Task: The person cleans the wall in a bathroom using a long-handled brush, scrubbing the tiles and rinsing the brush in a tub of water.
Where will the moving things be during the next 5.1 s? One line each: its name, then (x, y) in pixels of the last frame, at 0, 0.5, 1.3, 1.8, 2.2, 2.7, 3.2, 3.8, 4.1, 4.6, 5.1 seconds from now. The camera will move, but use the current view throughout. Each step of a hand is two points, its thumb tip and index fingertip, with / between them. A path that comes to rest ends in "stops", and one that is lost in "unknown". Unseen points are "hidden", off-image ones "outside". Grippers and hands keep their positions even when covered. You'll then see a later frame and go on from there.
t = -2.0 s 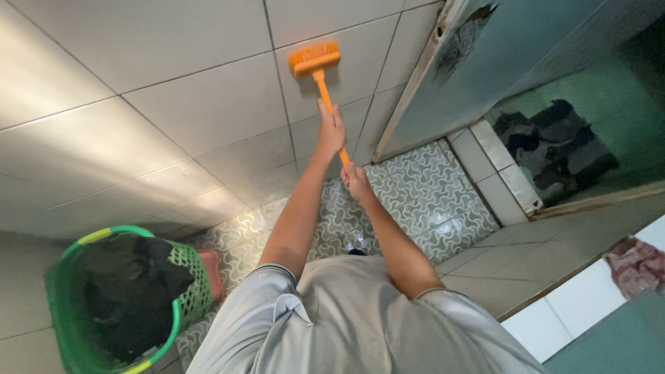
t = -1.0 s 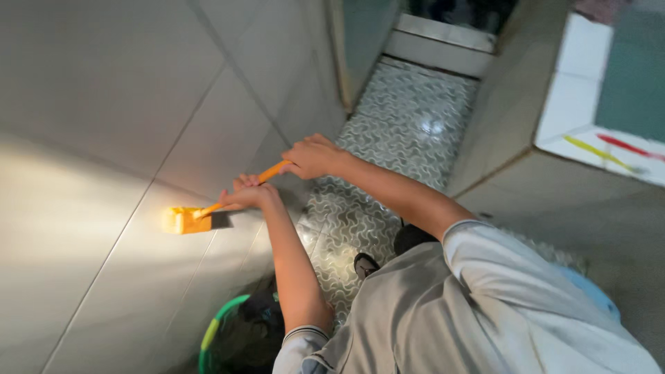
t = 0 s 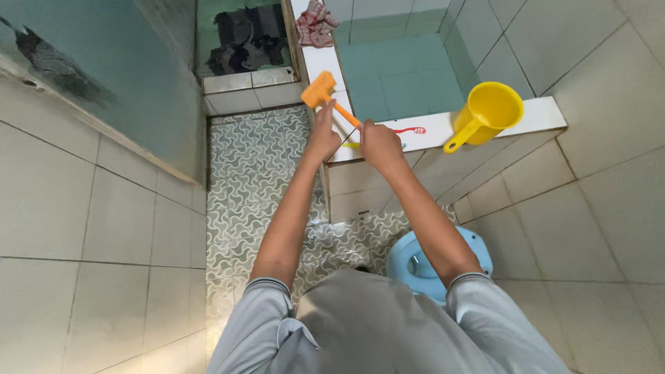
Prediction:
orange long-handled scrub brush: (332, 103) (332, 105) (296, 73) (298, 61) (308, 66) (313, 76) (307, 92) (325, 108) (338, 109) (346, 112) (338, 109)
left hand: (331, 132)/(333, 98) (346, 131)/(348, 114) (314, 100)/(310, 98) (319, 88)/(319, 85) (324, 101)/(321, 97) (322, 114)/(321, 111) (319, 130)/(318, 130) (340, 140)/(340, 139) (357, 142)/(351, 142) (361, 142)/(361, 140) (351, 140)/(353, 140)
right hand: (360, 127)/(368, 133) (357, 138)/(358, 137) (303, 112)/(309, 104) (306, 101)/(310, 102) (308, 109)/(307, 113) (316, 119)/(317, 122) (314, 144)/(322, 130) (348, 152)/(350, 151) (360, 156)/(365, 142) (373, 152)/(375, 152) (362, 149)/(364, 149)

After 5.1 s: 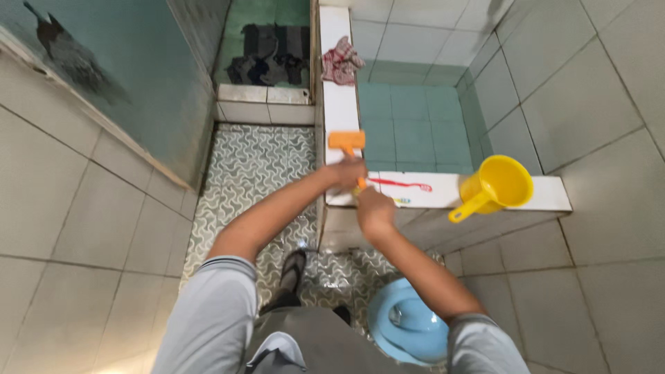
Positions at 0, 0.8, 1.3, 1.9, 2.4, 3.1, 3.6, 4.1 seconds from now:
orange long-handled scrub brush: (349, 152) (325, 116) (325, 118) (312, 118) (319, 111) (321, 114) (325, 104) (325, 110)
left hand: (357, 183)/(358, 182) (329, 153)/(335, 153) (329, 153)/(333, 152) (323, 155)/(321, 151) (329, 151)/(349, 152) (328, 153)/(331, 156) (333, 145)/(334, 146) (327, 151)/(332, 155)
right hand: (366, 198)/(368, 199) (335, 164)/(339, 162) (333, 162)/(337, 162) (318, 168)/(328, 147) (327, 163)/(333, 154) (325, 164)/(334, 149) (329, 160)/(339, 144) (325, 169)/(336, 150)

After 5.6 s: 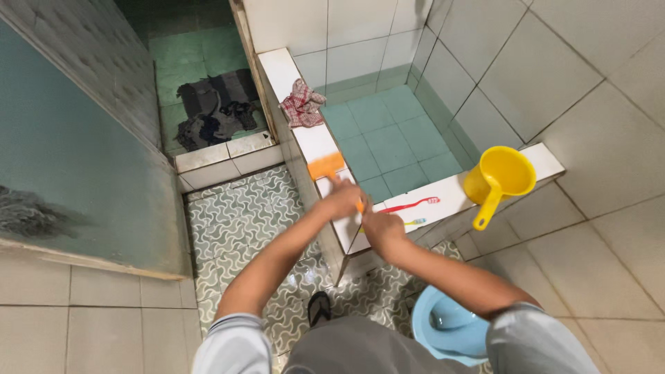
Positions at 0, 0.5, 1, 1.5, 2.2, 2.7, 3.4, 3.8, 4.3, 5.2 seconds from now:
orange long-handled scrub brush: (334, 179) (360, 188) (359, 191) (355, 176) (338, 156) (339, 151) (325, 170) (330, 170) (323, 156) (339, 196)
left hand: (355, 211)/(360, 211) (382, 216)/(389, 207) (387, 213)/(385, 210) (386, 203)/(378, 202) (366, 193)/(362, 190) (356, 187)/(359, 186) (342, 202)/(350, 201) (343, 201)/(356, 199) (344, 186)/(341, 184) (358, 225)/(364, 223)
right hand: (372, 222)/(371, 212) (393, 226)/(393, 214) (398, 229)/(397, 230) (389, 218)/(388, 213) (370, 208)/(369, 186) (364, 203)/(367, 184) (355, 213)/(356, 197) (361, 215)/(359, 212) (347, 197)/(347, 187) (378, 243)/(376, 224)

